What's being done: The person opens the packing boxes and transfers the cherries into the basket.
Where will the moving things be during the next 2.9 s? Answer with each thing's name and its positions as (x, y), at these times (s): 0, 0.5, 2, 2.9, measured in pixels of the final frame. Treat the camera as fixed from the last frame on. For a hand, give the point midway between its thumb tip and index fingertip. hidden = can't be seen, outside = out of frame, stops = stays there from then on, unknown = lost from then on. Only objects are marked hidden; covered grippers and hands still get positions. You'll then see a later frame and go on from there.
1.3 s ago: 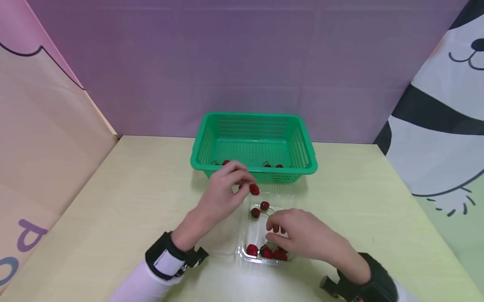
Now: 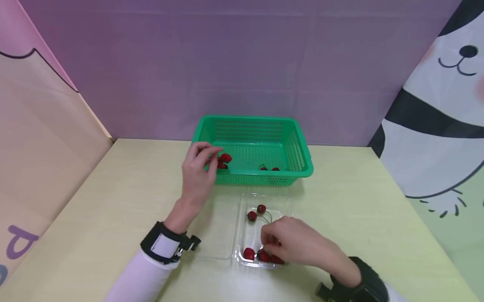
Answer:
pair of red cherries: (256, 254) (259, 248) (260, 225) (272, 191)
left hand: (221, 152) (218, 153) (222, 157) (228, 161)
right hand: (268, 247) (268, 242) (273, 218) (289, 191)

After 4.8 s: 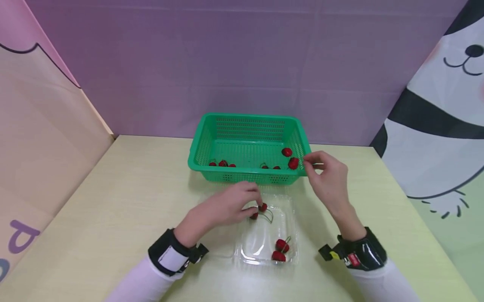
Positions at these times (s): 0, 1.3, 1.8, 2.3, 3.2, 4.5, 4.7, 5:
pair of red cherries: (290, 158) (275, 166) stops
pair of dark red cherries: (259, 211) hidden hidden (264, 208) (262, 205) (258, 179) (255, 174) (250, 169)
left hand: (260, 209) (261, 218) (259, 217) (259, 217) (264, 208) (258, 185) (256, 182) (252, 177)
right hand: (307, 160) (302, 165) (300, 166) (298, 167) (296, 169) (285, 213) (286, 222) (287, 232)

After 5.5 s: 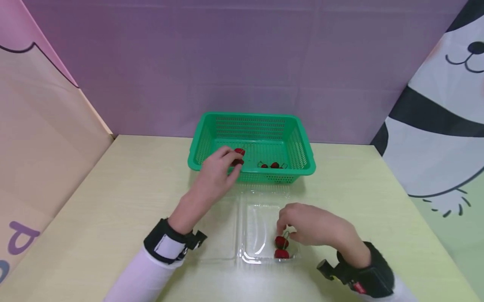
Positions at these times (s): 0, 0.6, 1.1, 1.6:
pair of dark red cherries: (238, 157) (226, 153) (232, 162) (232, 162)
pair of red cherries: (281, 248) (275, 244) (272, 235) (270, 223)
left hand: (243, 162) (232, 155) (225, 157) (226, 162)
right hand: (287, 237) (279, 236) (277, 230) (276, 217)

